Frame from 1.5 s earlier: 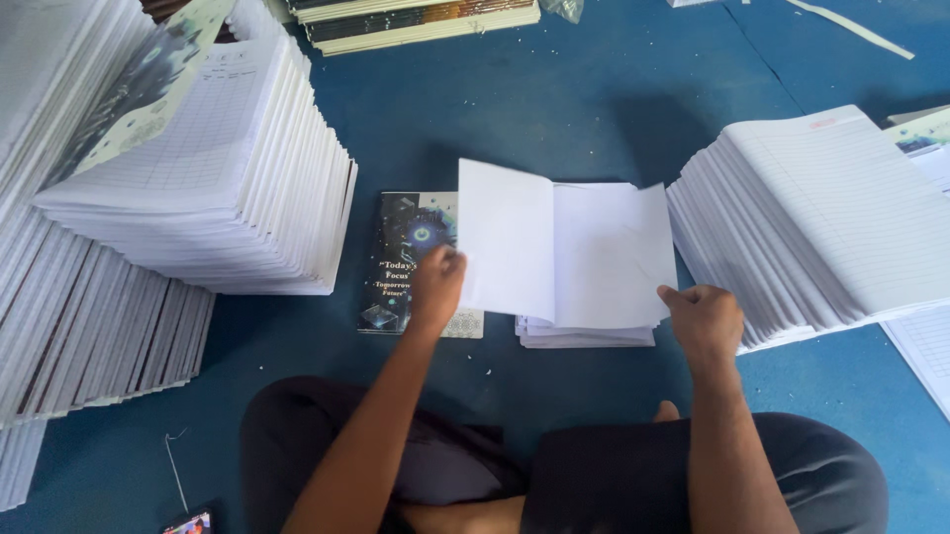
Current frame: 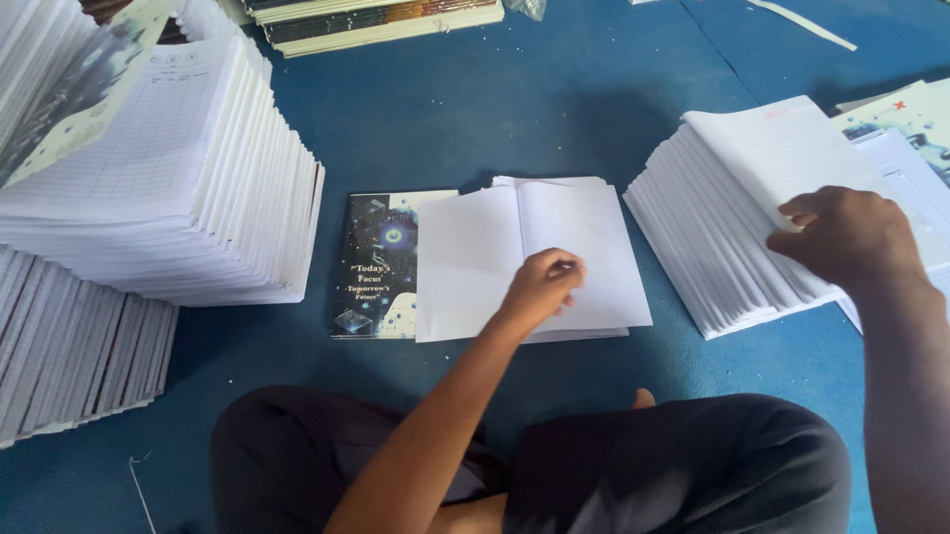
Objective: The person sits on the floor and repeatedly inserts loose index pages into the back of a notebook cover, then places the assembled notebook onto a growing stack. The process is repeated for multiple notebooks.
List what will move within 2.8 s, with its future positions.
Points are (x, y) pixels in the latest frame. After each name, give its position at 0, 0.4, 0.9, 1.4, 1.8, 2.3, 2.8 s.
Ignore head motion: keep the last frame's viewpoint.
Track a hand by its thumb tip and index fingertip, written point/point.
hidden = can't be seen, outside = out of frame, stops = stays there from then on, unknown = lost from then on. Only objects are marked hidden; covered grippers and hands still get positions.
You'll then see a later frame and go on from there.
folded white index sheet: (524, 260) (524, 260) (524, 260) (524, 260) (515, 256) (517, 266) (540, 245)
bundle of lined notebook pages: (805, 178) (756, 214) (678, 227) (594, 222) (601, 219) (589, 237) (593, 238)
left hand: (583, 270)/(582, 269) (669, 218)/(678, 229) (617, 236)/(623, 220) (520, 232)/(528, 223) (461, 305)/(409, 290) (435, 304)/(416, 281) (485, 243)/(503, 259)
right hand: (775, 245)/(796, 217) (667, 261)/(702, 241) (699, 238)/(763, 232) (636, 246)/(643, 223) (628, 238)/(633, 218) (619, 249)/(629, 229) (606, 255)/(620, 237)

